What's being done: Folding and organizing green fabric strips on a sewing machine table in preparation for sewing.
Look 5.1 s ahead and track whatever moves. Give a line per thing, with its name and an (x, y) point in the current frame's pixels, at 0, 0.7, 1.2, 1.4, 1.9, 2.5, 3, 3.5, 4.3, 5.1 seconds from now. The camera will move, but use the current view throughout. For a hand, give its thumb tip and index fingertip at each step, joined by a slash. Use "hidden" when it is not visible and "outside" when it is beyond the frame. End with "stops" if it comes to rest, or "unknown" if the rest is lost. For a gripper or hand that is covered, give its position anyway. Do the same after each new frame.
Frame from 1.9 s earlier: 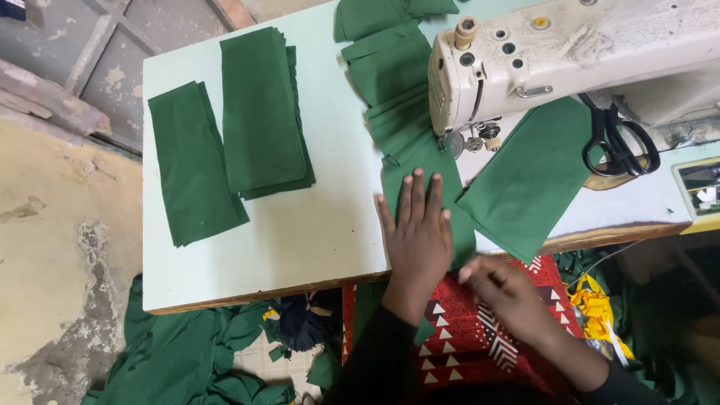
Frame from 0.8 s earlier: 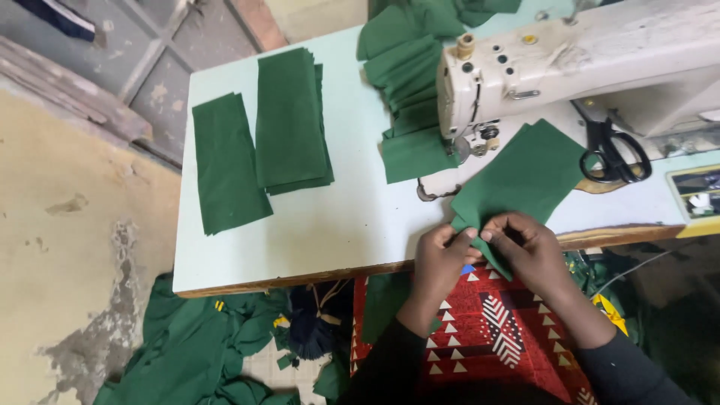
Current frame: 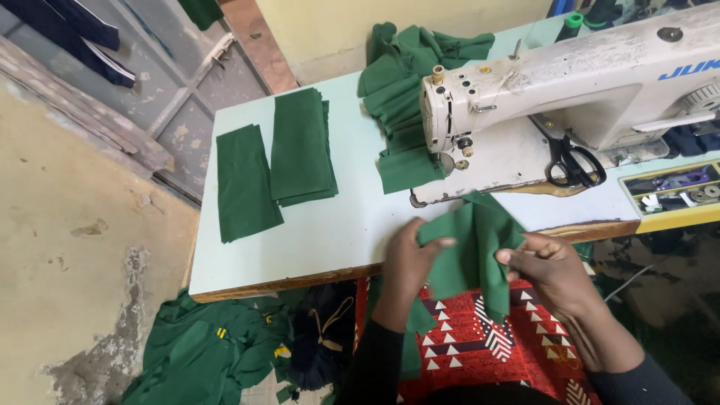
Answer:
long chain of sewn green fabric: (398, 84) (398, 84) (398, 84) (398, 84) (398, 84) (398, 84) (398, 84) (398, 84) (399, 55) (399, 70)
green fabric strip: (472, 245) (464, 255) (414, 199) (418, 250) (440, 268) (436, 254) (438, 244) (438, 224) (416, 152) (402, 146)
left hand: (453, 239)/(430, 224) (437, 193)/(454, 176) (385, 74)/(407, 72) (396, 132)/(389, 130) (443, 194)/(447, 181) (448, 204)/(442, 178) (434, 214)/(440, 189) (433, 211)/(431, 184) (413, 94)/(394, 71) (306, 188)/(307, 184)
right hand: (502, 258)/(509, 264) (516, 308)/(510, 298) (469, 289)/(439, 268) (435, 320)/(430, 301) (438, 324)/(427, 320) (437, 287)/(427, 288) (443, 274)/(427, 277) (440, 262)/(435, 283) (433, 188)/(431, 174) (442, 201)/(435, 192)

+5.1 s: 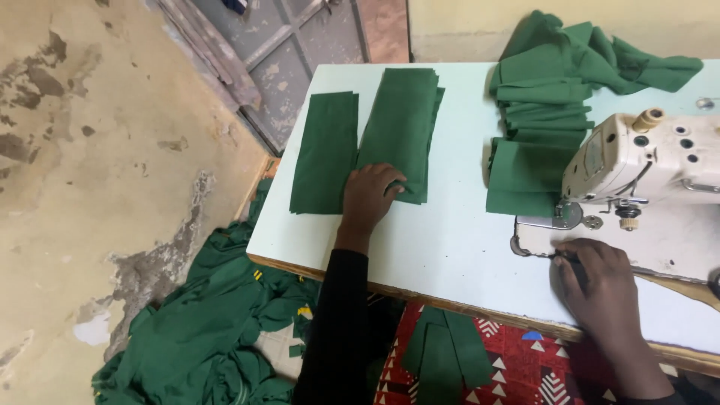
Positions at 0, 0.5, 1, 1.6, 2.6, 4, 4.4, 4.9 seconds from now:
green fabric strip: (399, 135) (429, 217) outside outside outside (570, 394) outside outside
green fabric strip: hidden (434, 223) outside outside outside outside outside outside
left hand: (399, 186)/(402, 182) (491, 268)/(486, 257) (602, 379)/(584, 380) outside outside (602, 324)/(582, 314) outside outside
right hand: (563, 262)/(557, 248) (546, 316)/(536, 300) (598, 392)/(594, 391) outside outside outside outside outside

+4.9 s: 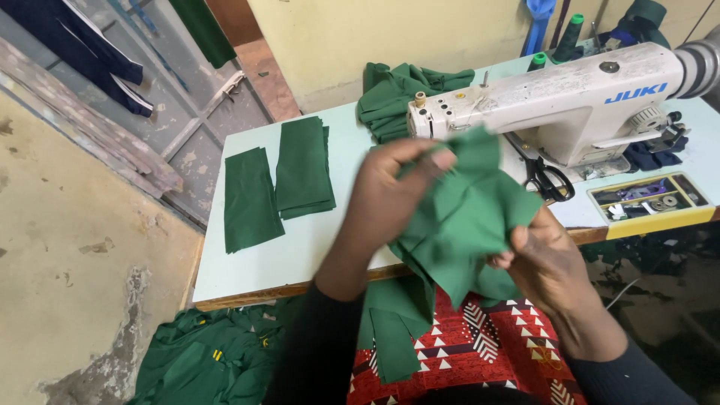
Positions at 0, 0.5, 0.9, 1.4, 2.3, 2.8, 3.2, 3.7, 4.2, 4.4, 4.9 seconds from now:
green fabric strip: (422, 253) (355, 247) (313, 273) (384, 231) (428, 264) (424, 269) (426, 261) (421, 238) (423, 256) (421, 248) (419, 232)
green fabric strip: (467, 214) (435, 193) (371, 196) (421, 140) hidden hidden hidden (376, 269) (323, 275) (297, 278) (325, 257)
left hand: (449, 156)/(457, 151) (416, 50)/(419, 43) (262, 74)/(245, 85) (343, 106)/(351, 86) (433, 219)/(431, 207) (438, 210)/(429, 190) (433, 209)/(430, 192) (324, 241)/(340, 217) unknown
right hand: (513, 227)/(509, 234) (485, 223)/(479, 148) (448, 244)/(432, 242) (389, 273)/(384, 251) (446, 336)/(438, 334) (449, 344)/(438, 340) (444, 324)/(434, 323) (436, 277)/(428, 284) (440, 293)/(437, 300) (432, 288)/(428, 284) (442, 288)/(445, 310)

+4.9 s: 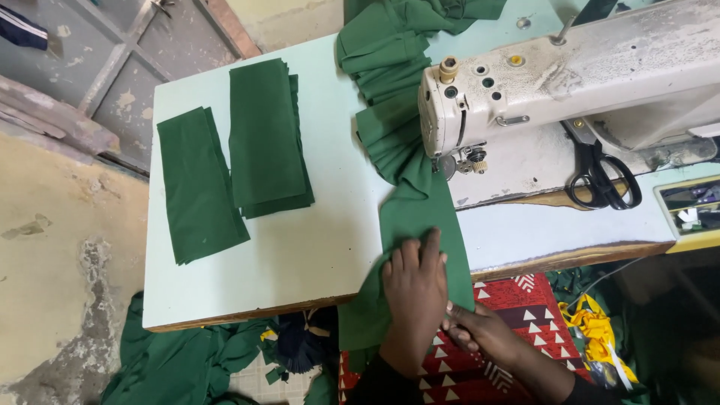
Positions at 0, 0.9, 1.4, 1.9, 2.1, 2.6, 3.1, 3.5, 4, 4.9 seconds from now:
long chain of sewn green fabric: (385, 51) (380, 31) (354, 5) (365, 5) (356, 14) (367, 22) (361, 29) (353, 44) stops
green fabric strip: (419, 231) (405, 151) (371, 129) (378, 130) (381, 126) (394, 131) (383, 130) (382, 119) (373, 139) (373, 139)
green fabric strip: (297, 299) (335, 229) (324, 191) (326, 195) (326, 193) (332, 199) (326, 195) (325, 185) (318, 248) hidden
left hand: (441, 253)/(435, 231) (400, 121)/(389, 128) (347, 97)/(351, 96) (361, 101)/(362, 111) (366, 99)/(368, 99) (372, 103)/(372, 101) (370, 103)/(373, 101) (370, 105)/(374, 104) (343, 162)/(336, 143) (291, 194)/(277, 180)
right hand: (446, 302)/(449, 328) (463, 166)/(466, 147) (402, 7)/(408, 8) outside outside/(375, 4) (350, 9)/(364, 10) (358, 37)/(355, 30) (352, 15)/(340, 13) (451, 39)/(452, 38) unknown

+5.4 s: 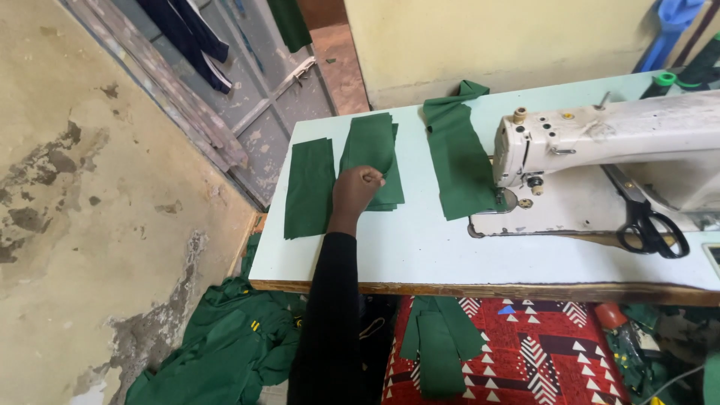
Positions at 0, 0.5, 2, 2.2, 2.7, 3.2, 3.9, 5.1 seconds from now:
green fabric strip: hidden (648, 230) hidden (713, 360) (586, 342) (604, 354) (545, 262) (442, 248)
green fabric strip: (369, 158) (459, 267) (550, 394) (547, 396) (525, 392) stops
left hand: (378, 182)/(381, 178) (497, 230)/(500, 205) (586, 366)/(571, 347) outside/(628, 373) (605, 262)/(620, 247) (628, 288)/(624, 262) (513, 144)/(516, 127) (434, 68)/(436, 57)

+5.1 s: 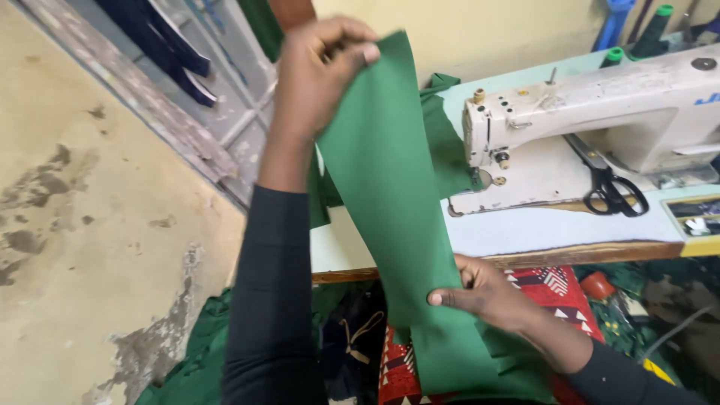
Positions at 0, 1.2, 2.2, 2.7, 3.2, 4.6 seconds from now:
green fabric strip: (403, 214) (472, 276) (464, 254) (467, 243) (464, 207) (452, 157)
green fabric strip: (512, 366) (512, 366) (512, 366) (512, 366) (512, 366) (463, 220)
left hand: (376, 52)/(376, 42) (490, 206)/(480, 183) (486, 220)/(470, 191) (480, 231)/(474, 208) (475, 216)/(474, 197) (413, 180)/(415, 180)
right hand: (430, 298)/(416, 278) (476, 321)/(470, 323) (475, 280)/(466, 282) (477, 283)/(469, 296) (499, 277)/(489, 286) (542, 216)/(545, 207)

